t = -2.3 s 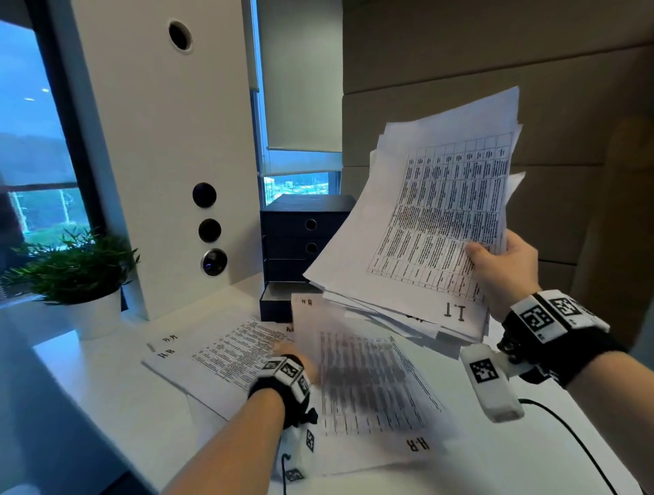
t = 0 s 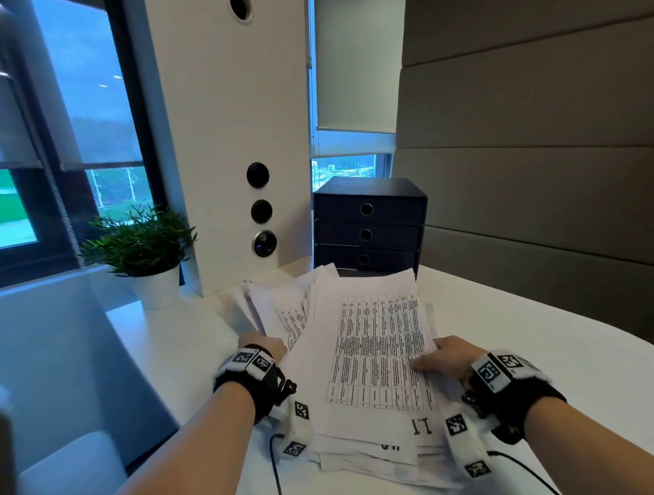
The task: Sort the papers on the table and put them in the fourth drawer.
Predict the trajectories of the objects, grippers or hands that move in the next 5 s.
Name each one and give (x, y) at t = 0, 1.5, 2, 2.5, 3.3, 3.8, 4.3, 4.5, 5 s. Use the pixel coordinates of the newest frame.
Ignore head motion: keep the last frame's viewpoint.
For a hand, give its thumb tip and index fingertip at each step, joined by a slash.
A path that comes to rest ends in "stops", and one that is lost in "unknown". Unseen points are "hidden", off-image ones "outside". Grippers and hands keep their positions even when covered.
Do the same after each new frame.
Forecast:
stack of printed papers: (368, 357) hidden hidden (385, 358) (360, 277) (392, 273) (399, 296) (397, 311) (405, 299)

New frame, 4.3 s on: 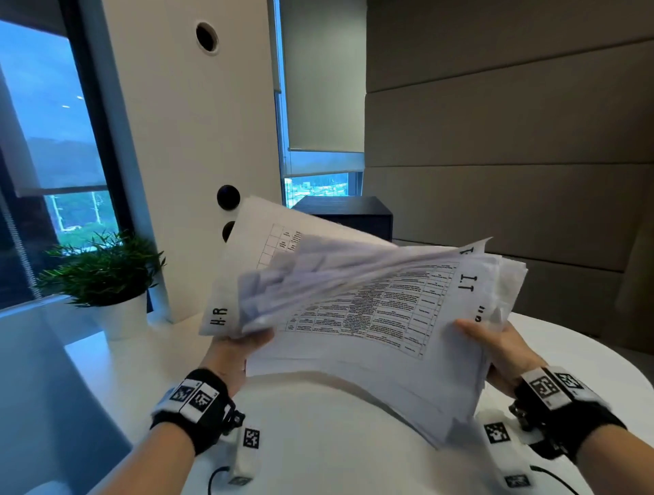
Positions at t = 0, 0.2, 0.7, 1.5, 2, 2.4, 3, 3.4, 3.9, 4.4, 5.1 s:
stack of printed papers: (368, 311) (366, 327) (373, 314) (381, 344) (374, 321) (377, 318) (368, 323) (370, 337) (380, 331) stops
left hand: (280, 337)/(272, 317) (264, 330)/(257, 329) (279, 343)/(270, 324) (259, 341)/(264, 330) (276, 333)/(276, 345) (302, 336)/(281, 294) (319, 274)/(297, 255) (296, 311)/(292, 306) (305, 316)/(286, 301) (295, 307)/(281, 277) (298, 296)/(301, 279)
right hand: (454, 325)/(444, 308) (448, 326)/(444, 313) (453, 308)/(443, 292) (460, 300)/(450, 297) (454, 303)/(443, 286) (436, 297)/(442, 291) (441, 294)/(432, 292) (446, 307)/(435, 295) (471, 309)/(457, 289) (448, 305)/(453, 269) (410, 281)/(422, 260)

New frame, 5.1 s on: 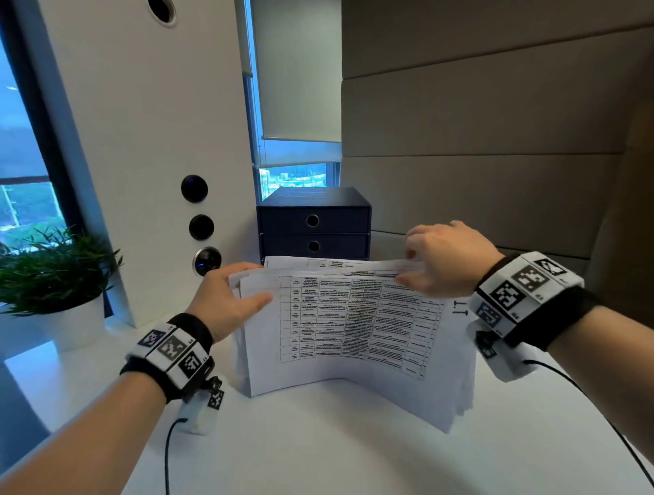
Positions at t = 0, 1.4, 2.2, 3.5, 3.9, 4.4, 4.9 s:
stack of printed papers: (358, 329) (338, 294) (330, 305) (298, 274) (310, 271) (320, 283) (318, 282)
left hand: (269, 296)/(272, 278) (296, 227)/(238, 186) (292, 214)/(277, 218) (258, 250)/(243, 229) (256, 241)/(242, 215) (294, 230)/(229, 191) (285, 238)/(272, 228)
right hand: (390, 278)/(402, 254) (374, 252)/(413, 209) (347, 229)/(343, 179) (365, 270)/(377, 224) (361, 242)/(374, 215) (361, 241)/(394, 199) (358, 261)/(360, 241)

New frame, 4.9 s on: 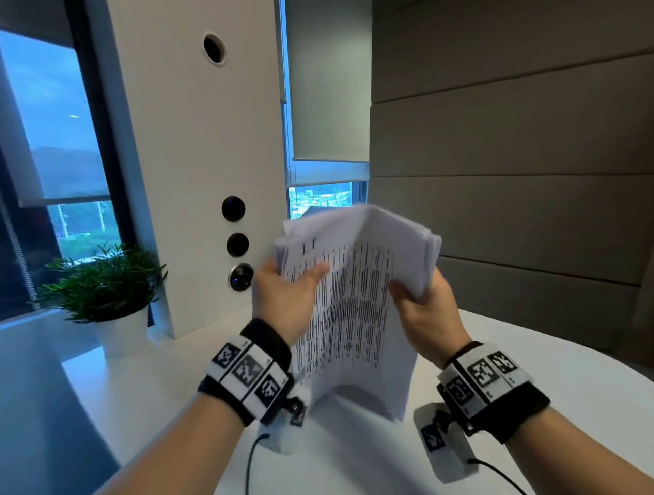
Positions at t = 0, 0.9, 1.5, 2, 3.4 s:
stack of printed papers: (355, 304) (354, 333) (344, 283) (338, 282) (345, 308)
left hand: (325, 260)/(314, 250) (302, 336)/(301, 339) (288, 279)/(297, 276) (289, 276)/(297, 272) (316, 319)/(305, 301)
right hand: (394, 284)/(397, 265) (411, 348)/(413, 350) (389, 267)/(382, 268) (374, 267)/(371, 267) (374, 326)/(396, 301)

